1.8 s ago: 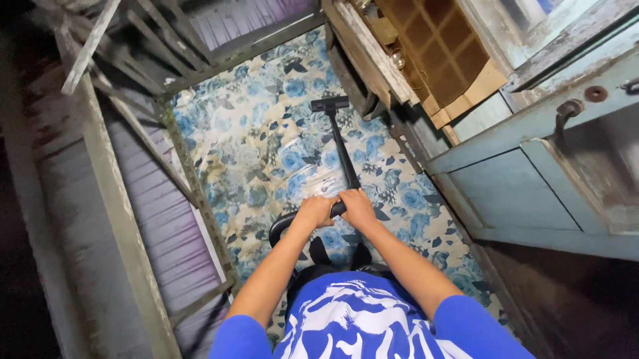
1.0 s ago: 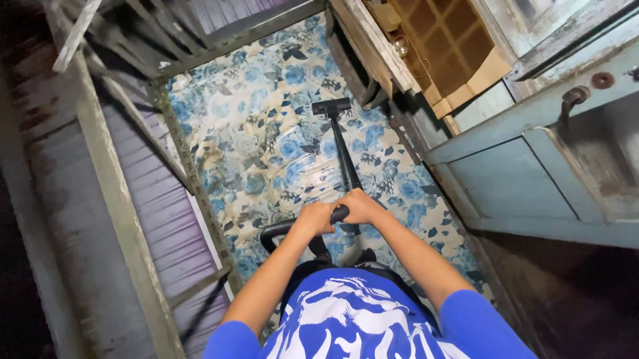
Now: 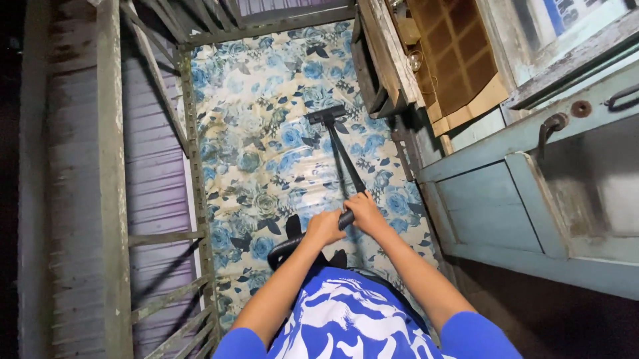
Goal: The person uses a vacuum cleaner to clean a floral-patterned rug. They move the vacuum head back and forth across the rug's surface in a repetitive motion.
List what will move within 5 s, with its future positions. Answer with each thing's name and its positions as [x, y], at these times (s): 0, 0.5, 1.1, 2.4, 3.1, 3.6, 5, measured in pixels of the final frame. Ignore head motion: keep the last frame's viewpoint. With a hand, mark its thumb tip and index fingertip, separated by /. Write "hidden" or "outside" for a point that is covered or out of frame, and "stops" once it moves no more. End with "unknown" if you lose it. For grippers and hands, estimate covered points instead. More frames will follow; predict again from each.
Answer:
black vacuum cleaner with wand and hose: [348, 167] [341, 163] [312, 110] [306, 129] [306, 133] [320, 113] [343, 190]
left hand: [345, 234]/[339, 217] [330, 241]/[329, 224] [291, 170]/[295, 159] [258, 197]/[272, 186] [256, 196]/[268, 184] [283, 169]/[293, 157] [306, 269]/[314, 249]
right hand: [355, 223]/[347, 209] [341, 222]/[338, 221] [308, 173]/[305, 161] [277, 190]/[283, 189] [279, 198]/[279, 184] [299, 170]/[301, 155] [324, 264]/[320, 243]

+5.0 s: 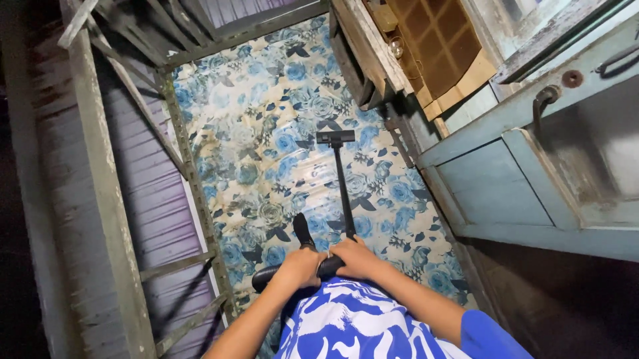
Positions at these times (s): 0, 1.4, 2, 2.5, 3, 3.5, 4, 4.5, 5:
black vacuum cleaner with wand and hose: [344, 195] [315, 225] [322, 219] [340, 227] [350, 191] [355, 194] [337, 172] [304, 135] [297, 155]
left hand: [319, 282]/[324, 261] [280, 305]/[289, 282] [298, 304]/[302, 280] [329, 326]/[329, 299] [360, 274]/[352, 250] [376, 282]/[367, 261] [355, 249]/[348, 233] [313, 204]/[311, 185] [291, 242]/[294, 225]
right hand: [337, 273]/[329, 252] [304, 290]/[299, 278] [316, 287]/[311, 279] [342, 305]/[339, 298] [365, 253]/[358, 248] [381, 261]/[374, 257] [362, 235]/[349, 228] [318, 191]/[313, 188] [298, 225]/[304, 221]

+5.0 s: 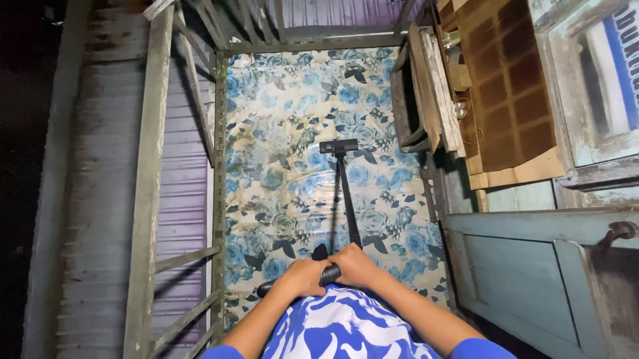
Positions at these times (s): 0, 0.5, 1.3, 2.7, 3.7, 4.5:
black vacuum cleaner with wand and hose: [348, 203] [345, 173] [352, 213] [317, 233] [316, 246] [329, 236]
left hand: [322, 292]/[327, 273] [325, 247]/[331, 224] [322, 291]/[330, 269] [259, 296]/[276, 282] [247, 310]/[271, 292] [262, 292]/[285, 277]
right hand: [330, 274]/[338, 272] [334, 236]/[332, 229] [332, 279]/[331, 268] [275, 297]/[278, 276] [265, 304]/[273, 306] [281, 293]/[284, 285]

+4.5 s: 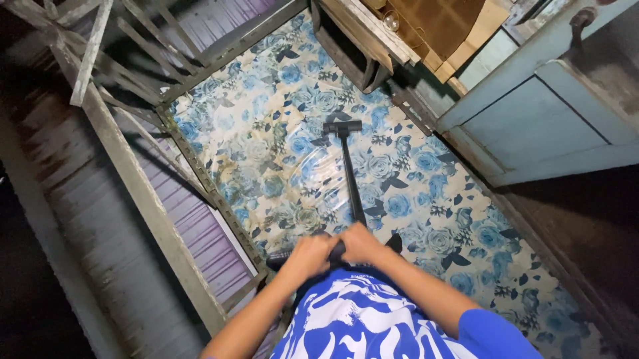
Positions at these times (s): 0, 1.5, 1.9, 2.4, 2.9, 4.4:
black vacuum cleaner with wand and hose: [351, 184] [401, 167] [424, 197] [413, 176] [424, 198] [440, 183]
left hand: [326, 263]/[337, 240] [394, 240]/[398, 219] [421, 290]/[422, 263] [416, 255]/[420, 230] [413, 280]/[421, 260] [455, 262]/[443, 240]
right hand: [342, 257]/[340, 249] [406, 229]/[395, 223] [445, 281]/[434, 274] [423, 241]/[414, 232] [427, 272]/[423, 262] [458, 242]/[452, 234]

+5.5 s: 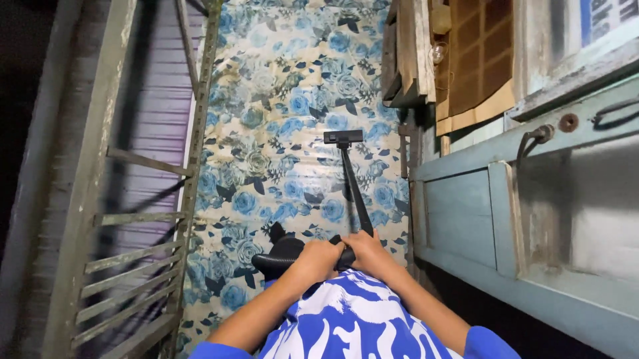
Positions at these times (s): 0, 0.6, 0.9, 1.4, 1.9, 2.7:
black vacuum cleaner with wand and hose: [355, 192] [353, 154] [345, 158] [338, 95] [325, 94] [336, 50]
left hand: [335, 272]/[340, 249] [336, 224]/[341, 202] [322, 238]/[331, 216] [312, 155]/[319, 139] [286, 167]/[302, 151] [300, 116]/[314, 96]
right hand: [352, 264]/[341, 246] [351, 215]/[344, 201] [341, 232]/[333, 218] [328, 149]/[324, 137] [308, 170]/[304, 159] [315, 119]/[312, 111]

